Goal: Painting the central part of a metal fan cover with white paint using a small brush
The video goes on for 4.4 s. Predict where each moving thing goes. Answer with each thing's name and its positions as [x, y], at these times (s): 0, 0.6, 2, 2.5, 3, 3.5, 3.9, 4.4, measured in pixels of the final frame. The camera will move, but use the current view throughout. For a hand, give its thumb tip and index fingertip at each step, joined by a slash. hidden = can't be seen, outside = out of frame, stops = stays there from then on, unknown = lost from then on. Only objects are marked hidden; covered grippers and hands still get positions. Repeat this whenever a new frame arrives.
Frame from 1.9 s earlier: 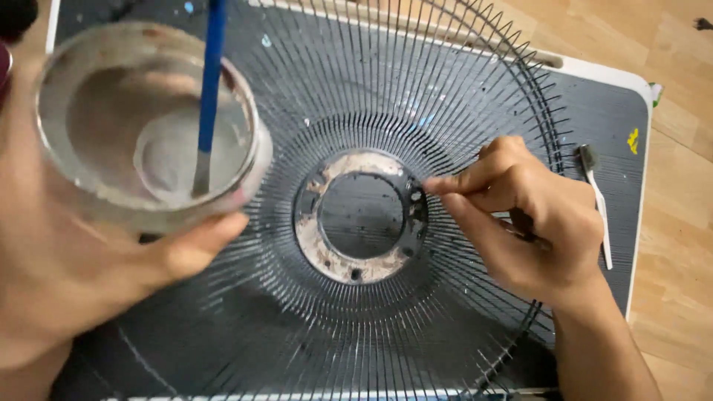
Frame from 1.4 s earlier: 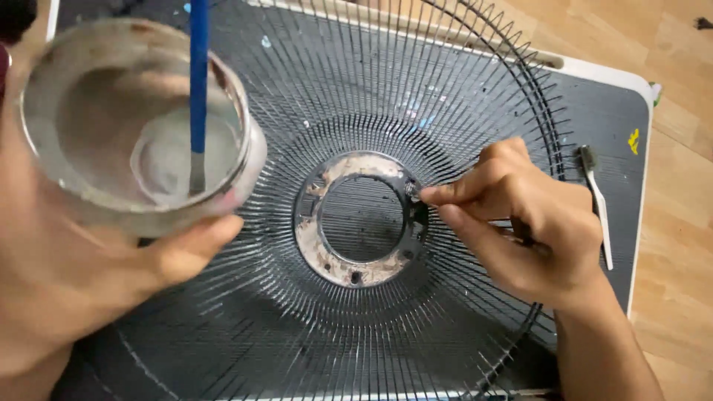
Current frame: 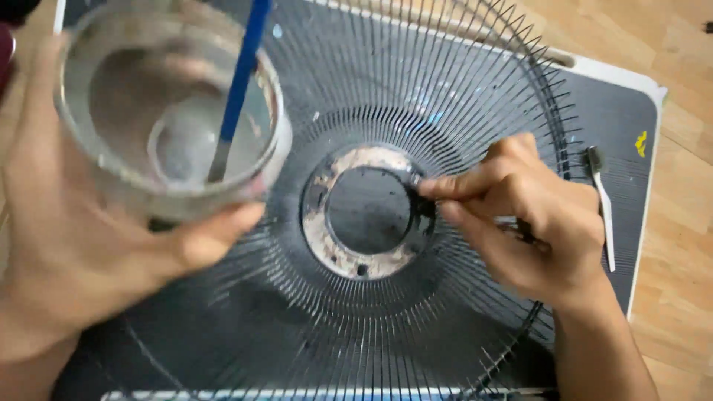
glass jar: [173, 109] [171, 119] [175, 119] [185, 142] [189, 141] [171, 126] [170, 138] [184, 146]
blue paintbrush: [241, 84] [239, 92] [238, 93] [258, 95] [247, 99] [231, 98] [228, 105] [241, 110]
thin metal scraping tool: [516, 228] [508, 225] [510, 227] [507, 223] [505, 225] [507, 227] [505, 233] [494, 224]
left hand: [259, 234]/[162, 65] [253, 243]/[161, 83] [254, 230]/[163, 54] [262, 237]/[166, 57] [260, 231]/[160, 59] [254, 231]/[154, 49] [251, 236]/[159, 68] [255, 250]/[156, 79]
right hand: [437, 200]/[483, 234] [435, 201]/[486, 239] [433, 201]/[475, 236] [439, 202]/[480, 239] [437, 200]/[480, 237] [441, 205]/[483, 242] [439, 213]/[486, 252] [428, 207]/[472, 243]

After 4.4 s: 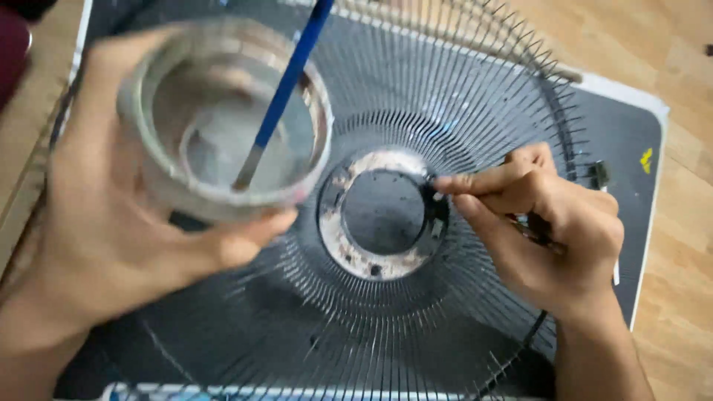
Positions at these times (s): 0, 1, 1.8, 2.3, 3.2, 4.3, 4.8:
glass jar: [225, 120] [225, 151] [233, 109] [228, 137] [241, 104] [228, 113] [222, 108]
blue paintbrush: [285, 87] [296, 104] [290, 84] [286, 99] [302, 77] [300, 67] [302, 43]
thin metal scraping tool: [524, 223] [506, 225] [490, 218] [509, 225] [528, 218] hidden hidden
left hand: [285, 233]/[204, 47] [288, 246]/[208, 54] [293, 240]/[222, 43] [290, 244]/[215, 49] [294, 228]/[222, 28] [283, 229]/[218, 28] [276, 232]/[212, 17]
right hand: [454, 202]/[499, 240] [449, 204]/[495, 244] [453, 201]/[494, 242] [455, 203]/[499, 245] [459, 197]/[503, 243] [589, 166]/[602, 188] outside/[692, 198]

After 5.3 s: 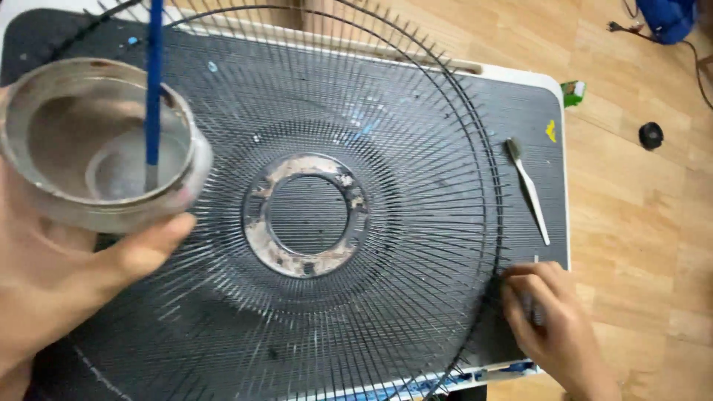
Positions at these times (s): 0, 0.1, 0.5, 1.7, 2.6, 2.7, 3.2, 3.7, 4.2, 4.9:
glass jar: [106, 145] [99, 144] [118, 157] [134, 164] [116, 146] [128, 164] [128, 154] [138, 159] [131, 172] [137, 173]
blue paintbrush: [155, 84] [143, 80] [167, 91] [196, 89] [176, 82] [196, 85] [190, 91] [201, 104] [200, 108] [207, 105]
white toothbrush: [528, 189] [528, 189] [528, 189] [413, 219] [400, 160] [377, 200] [370, 180] [400, 170] [400, 257] [389, 186]
thin metal scraping tool: [531, 306] [531, 303] [467, 311] stops
left hand: [177, 240]/[94, 93] [175, 238]/[109, 106] [192, 254]/[102, 96] [194, 260]/[99, 94] [190, 260]/[92, 87] [191, 261]/[90, 88] [196, 262]/[100, 94] [202, 259]/[102, 97] [198, 267]/[92, 94] [201, 264]/[107, 105]
right hand: [508, 296]/[508, 288] [502, 293]/[505, 289] [601, 258]/[613, 237] [393, 204]/[413, 208] [382, 164]/[407, 186] [378, 177]/[393, 197] [352, 176]/[386, 204] [389, 160]/[411, 188] [419, 222]/[423, 246] [394, 178]/[402, 211]

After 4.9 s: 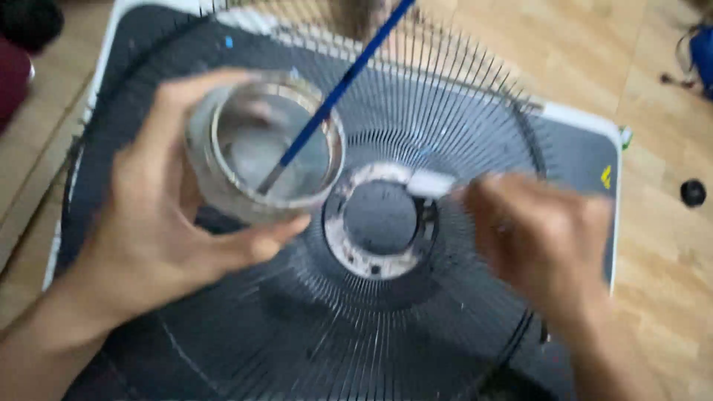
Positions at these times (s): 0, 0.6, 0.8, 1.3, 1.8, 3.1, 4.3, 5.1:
glass jar: [265, 148] [265, 150] [272, 141] [268, 151] [271, 149] [277, 171] [269, 165] [272, 175]
blue paintbrush: [336, 95] [343, 94] [341, 100] [349, 97] [386, 49] [413, 104] [566, 163] [572, 149]
white toothbrush: [459, 193] [460, 273] [479, 213] [589, 220] [552, 166] stops
left hand: [297, 240]/[258, 84] [301, 239]/[256, 73] [305, 233]/[262, 81] [297, 245]/[258, 89] [303, 256]/[281, 84] [301, 253]/[284, 92] [289, 246]/[265, 90] [292, 254]/[268, 98]
right hand: [469, 186]/[471, 218] [485, 253]/[487, 276] [495, 196]/[503, 229] [590, 221]/[593, 242] [639, 254]/[641, 241] [448, 281]/[516, 67] [545, 171]/[530, 167] [548, 156]/[540, 147]

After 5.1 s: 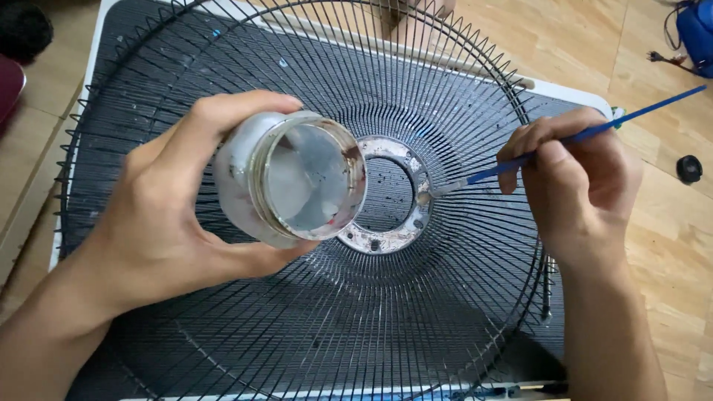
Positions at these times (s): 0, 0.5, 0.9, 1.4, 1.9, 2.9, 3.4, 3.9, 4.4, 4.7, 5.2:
glass jar: [291, 178] [291, 178] [288, 176] [291, 181] [292, 176] [294, 181] [284, 157] [281, 161] stops
blue paintbrush: [565, 143] [565, 174] [563, 191] [568, 199] [554, 237] [512, 214] [507, 320] [485, 306] [501, 299] [480, 284] [474, 284]
left hand: [310, 249]/[286, 108] [307, 253]/[285, 105] [305, 250]/[283, 103] [308, 252]/[284, 108] [311, 250]/[289, 105] [311, 248]/[292, 114] [318, 231]/[271, 96] [316, 237]/[267, 101] stops
right hand: [543, 150]/[536, 142] [547, 177]/[540, 172] [542, 197]/[539, 187] [543, 207]/[536, 197] [523, 236]/[519, 228] [478, 235]/[454, 211] [446, 288]/[427, 277] [439, 284]/[417, 270] [449, 275]/[429, 263] [435, 264]/[416, 243] [427, 249]/[402, 235]

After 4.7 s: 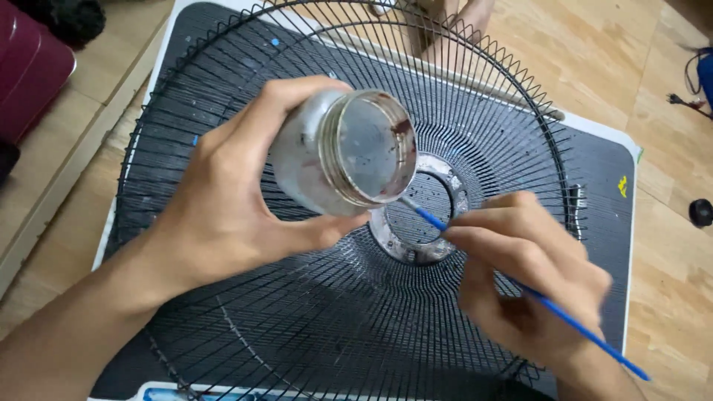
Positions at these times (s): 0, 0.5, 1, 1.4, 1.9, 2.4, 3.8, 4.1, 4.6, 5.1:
blue paintbrush: [518, 284] [512, 283] [526, 293] [559, 145] [597, 141] [579, 185] [559, 239] [531, 260] [603, 180] [622, 177]
right hand: [471, 264]/[457, 240] [464, 249]/[445, 232] [472, 265]/[453, 246] [469, 174]/[450, 143] [620, 126]/[600, 127] [537, 174]/[530, 173] [486, 217]/[472, 214] [470, 217]/[459, 213] [605, 204]/[608, 168] [643, 172]/[629, 165]

